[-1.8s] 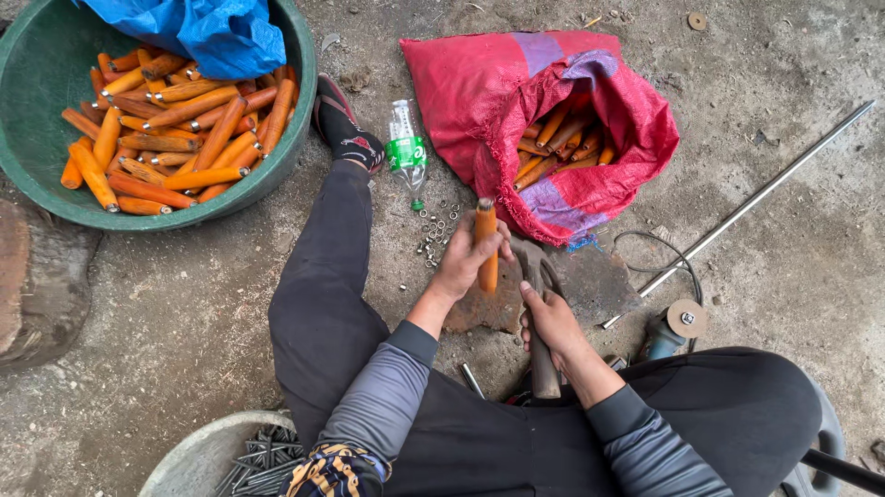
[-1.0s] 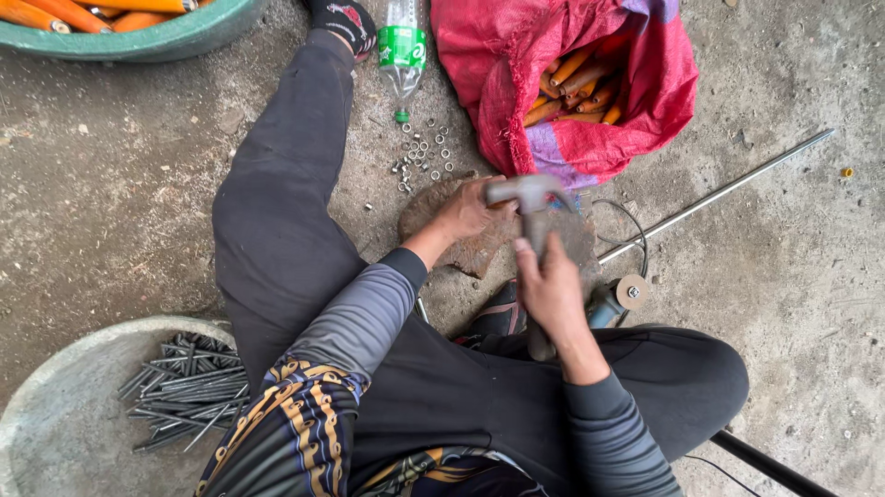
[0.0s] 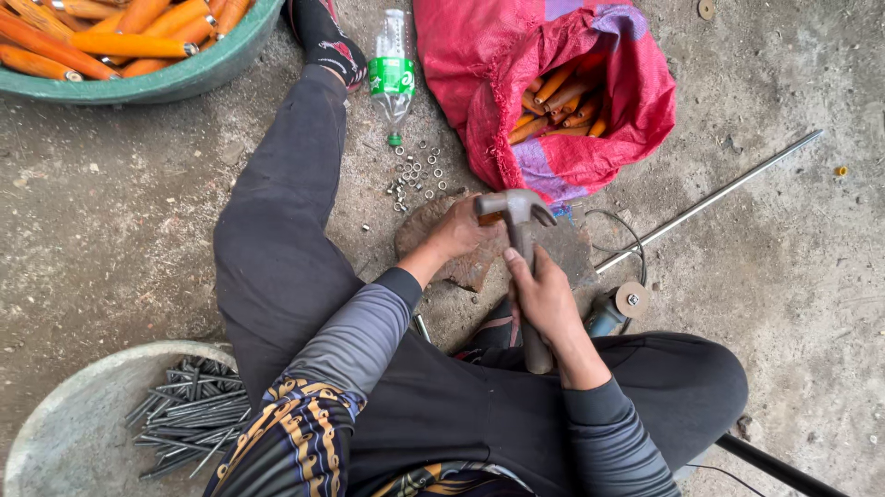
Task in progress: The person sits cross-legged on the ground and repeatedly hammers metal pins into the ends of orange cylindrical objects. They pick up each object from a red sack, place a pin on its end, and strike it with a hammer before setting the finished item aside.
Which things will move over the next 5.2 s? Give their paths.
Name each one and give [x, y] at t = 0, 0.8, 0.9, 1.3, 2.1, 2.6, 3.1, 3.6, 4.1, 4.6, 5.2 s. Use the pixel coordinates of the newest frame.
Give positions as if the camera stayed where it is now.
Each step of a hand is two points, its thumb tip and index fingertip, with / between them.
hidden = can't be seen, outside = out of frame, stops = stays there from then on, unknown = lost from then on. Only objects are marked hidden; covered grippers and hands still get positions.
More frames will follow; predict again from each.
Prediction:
claw hammer: [524, 260] [501, 285] [500, 284] [537, 254] [526, 262] [523, 260] [527, 261] [525, 257] [520, 258] [522, 257] [509, 266]
left hand: [504, 226]/[504, 206] [486, 179]/[512, 187] [488, 188]/[509, 188] [499, 232]/[492, 222] [500, 242]/[497, 223] [498, 239]/[492, 215] [500, 237]/[499, 219] stops
right hand: [510, 256]/[512, 261] [490, 255]/[493, 269] [493, 253]/[493, 268] [531, 253]/[524, 260] [514, 269]/[536, 280] [510, 269]/[529, 275] [515, 268]/[532, 278] [512, 268]/[532, 274] [506, 267]/[527, 272] [510, 266]/[528, 270] [496, 265]/[518, 267]

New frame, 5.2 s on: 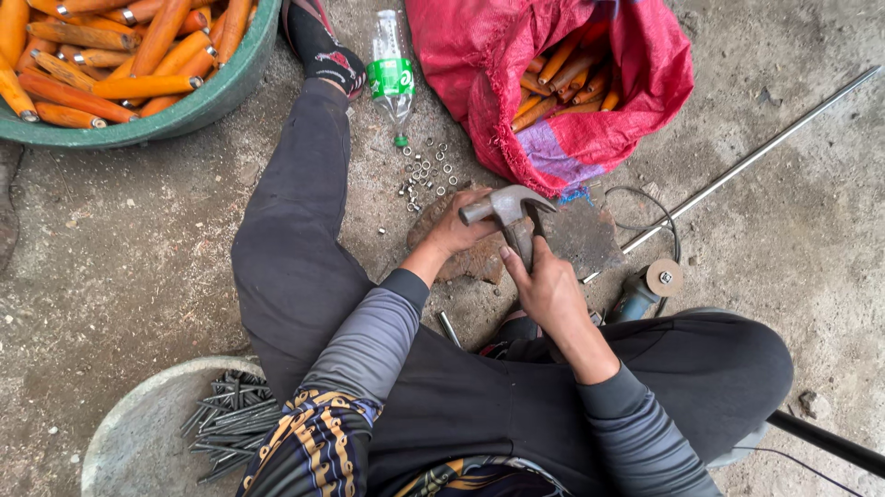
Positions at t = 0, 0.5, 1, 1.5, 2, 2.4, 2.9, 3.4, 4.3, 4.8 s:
claw hammer: [521, 248] [555, 248] [513, 270] [495, 260] [503, 247] [531, 251] [531, 251] [517, 247] [507, 293] [507, 293]
orange wooden handle: [486, 212] [484, 208] [499, 203] [304, 95] outside stops
orange wooden handle: hidden hidden hidden hidden hidden hidden [505, 111] [533, 114] [457, 117] [453, 98]
left hand: [507, 224]/[509, 206] [498, 192]/[483, 174] [483, 166]/[506, 166] [241, 88]/[263, 83] [378, 176]/[370, 167] [522, 131]/[525, 123] [490, 105]/[499, 84] [540, 136]/[542, 94] [470, 70]/[475, 81] unknown
right hand: [505, 249]/[529, 250] [556, 224]/[543, 248] [502, 244]/[507, 262] [488, 263]/[509, 250] [463, 250]/[477, 232] [482, 278]/[490, 253] [506, 289]/[517, 275] [476, 273]/[484, 268] [503, 226]/[514, 223] [475, 220]/[481, 209]

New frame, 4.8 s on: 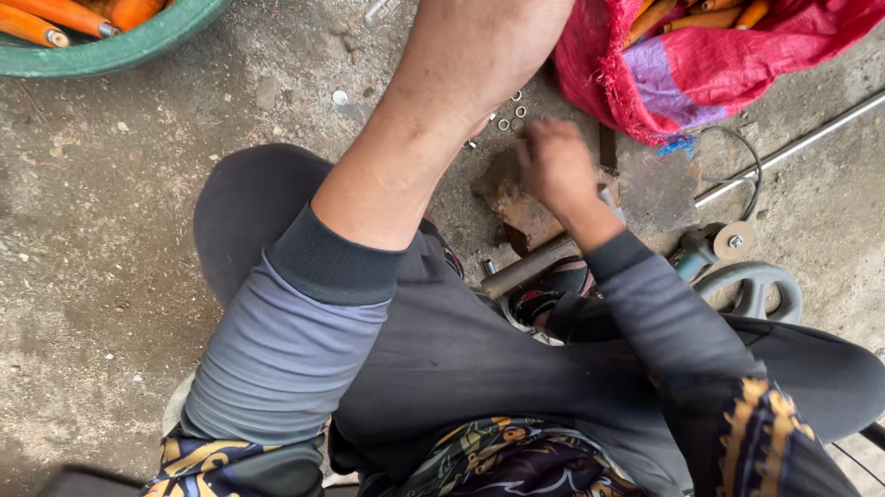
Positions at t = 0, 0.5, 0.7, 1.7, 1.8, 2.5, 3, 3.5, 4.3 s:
claw hammer: [549, 254] [549, 254] [549, 254] [549, 254] [549, 254] [549, 254] [578, 214] [668, 233] [736, 264]
orange wooden handle: [530, 6] outside outside [628, 184] [633, 185] [628, 140] [615, 157] [612, 171] [618, 165]
small metal ring: hidden hidden [518, 92] [675, 192] [679, 194] [652, 125] [626, 149] [622, 165] [632, 159]
right hand: [526, 149]/[535, 133] [482, 110]/[486, 88] [511, 106]/[519, 86] [677, 212]/[687, 177] [681, 217]/[691, 183] [630, 194]/[643, 200] [544, 218]/[565, 229] [641, 233]/[636, 238] [677, 275]/[702, 274]

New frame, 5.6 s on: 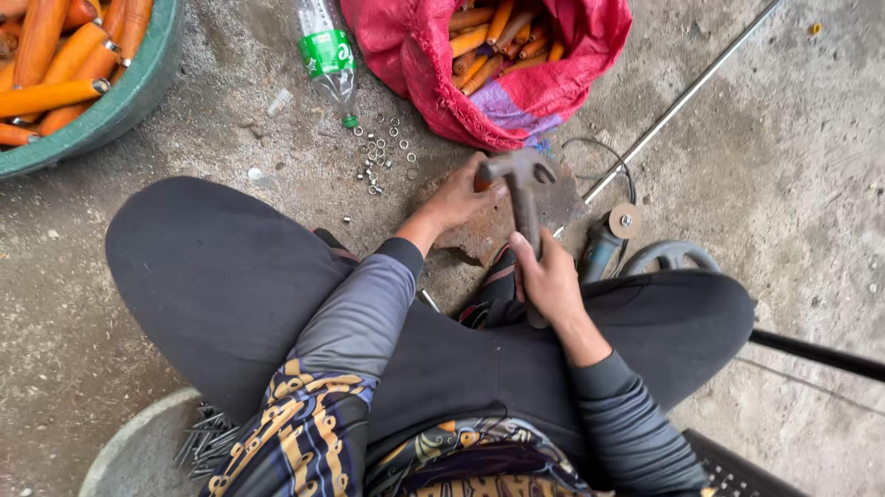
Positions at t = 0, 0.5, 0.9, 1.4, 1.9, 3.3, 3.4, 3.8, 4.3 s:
claw hammer: [526, 221] [545, 232] [551, 202] [520, 212] [516, 213] [572, 211] [566, 212] [568, 209] [550, 210]
left hand: [502, 192]/[492, 168] [518, 184]/[506, 157] [513, 186]/[509, 174] [511, 195]/[510, 182] [506, 198]/[514, 174] [521, 184]/[504, 183] [517, 185]/[503, 184] [515, 187]/[505, 185] [519, 190]/[510, 186]
right hand: [518, 240]/[523, 241] [538, 228]/[539, 237] [537, 211]/[547, 219] [518, 214]/[541, 215] [503, 221]/[528, 219] [539, 211]/[560, 202] [535, 215]/[560, 202] [548, 218]/[573, 202] [536, 219]/[565, 194]

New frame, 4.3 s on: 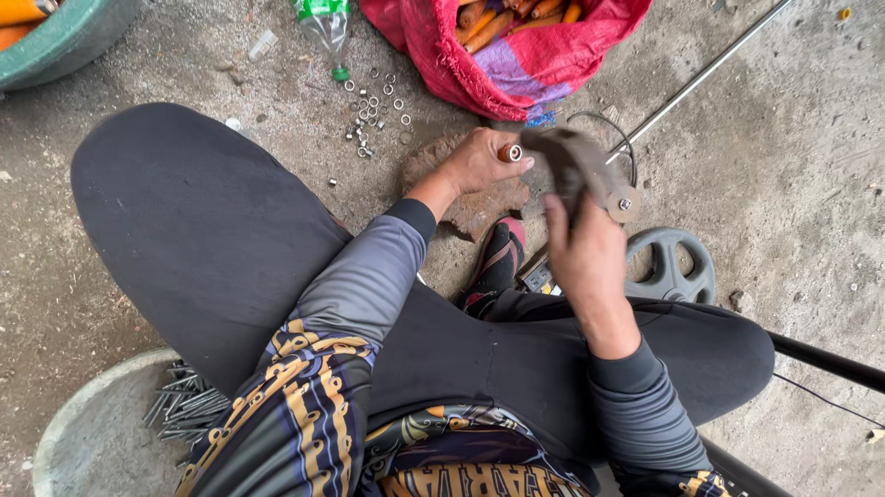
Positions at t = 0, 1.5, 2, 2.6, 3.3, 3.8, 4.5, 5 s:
claw hammer: [574, 191] [539, 197] [538, 194] [542, 190] [561, 204] [539, 188] [535, 189] [544, 191]
small metal ring: [514, 152] hidden hidden hidden [524, 132] hidden hidden [515, 92]
left hand: [529, 165]/[519, 161] [525, 169]/[536, 140] [527, 171]/[534, 147] [525, 163]/[525, 130] [539, 154]/[524, 134] [525, 167]/[538, 135] [520, 162]/[526, 132] [539, 120]/[528, 82]
right hand: [549, 198]/[581, 173] [521, 180]/[539, 188] [519, 178]/[544, 175] [527, 172]/[533, 193] [567, 165]/[555, 187] [518, 174]/[543, 179] [523, 169]/[529, 185] [568, 151]/[540, 177]

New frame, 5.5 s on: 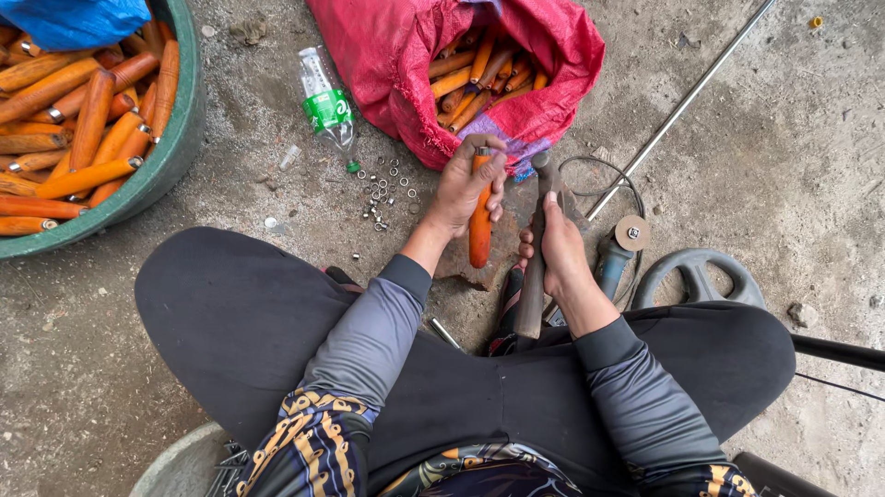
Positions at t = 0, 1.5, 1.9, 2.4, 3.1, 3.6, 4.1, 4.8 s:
claw hammer: [539, 232] [538, 238] [562, 223] [545, 225] [519, 230] [556, 230] stops
orange wooden handle: [480, 210] [489, 214] [492, 206] [490, 208] [486, 208] [482, 207] [484, 203] [494, 197]
small metal ring: [483, 150] [496, 210] [499, 202] [498, 204] [500, 179] [502, 156] [498, 139] [515, 143]
left hand: [498, 156]/[501, 148] [515, 215]/[510, 192] [510, 213]/[497, 205] [508, 216]/[505, 198] [501, 217]/[503, 194] [517, 181]/[505, 146] [505, 154]/[514, 139] [492, 151]/[524, 157]
right hand: [554, 192]/[535, 220] [524, 219]/[531, 239] [538, 225]/[550, 220] [527, 220]/[537, 232] [495, 221]/[520, 223] [565, 188]/[550, 218] stops

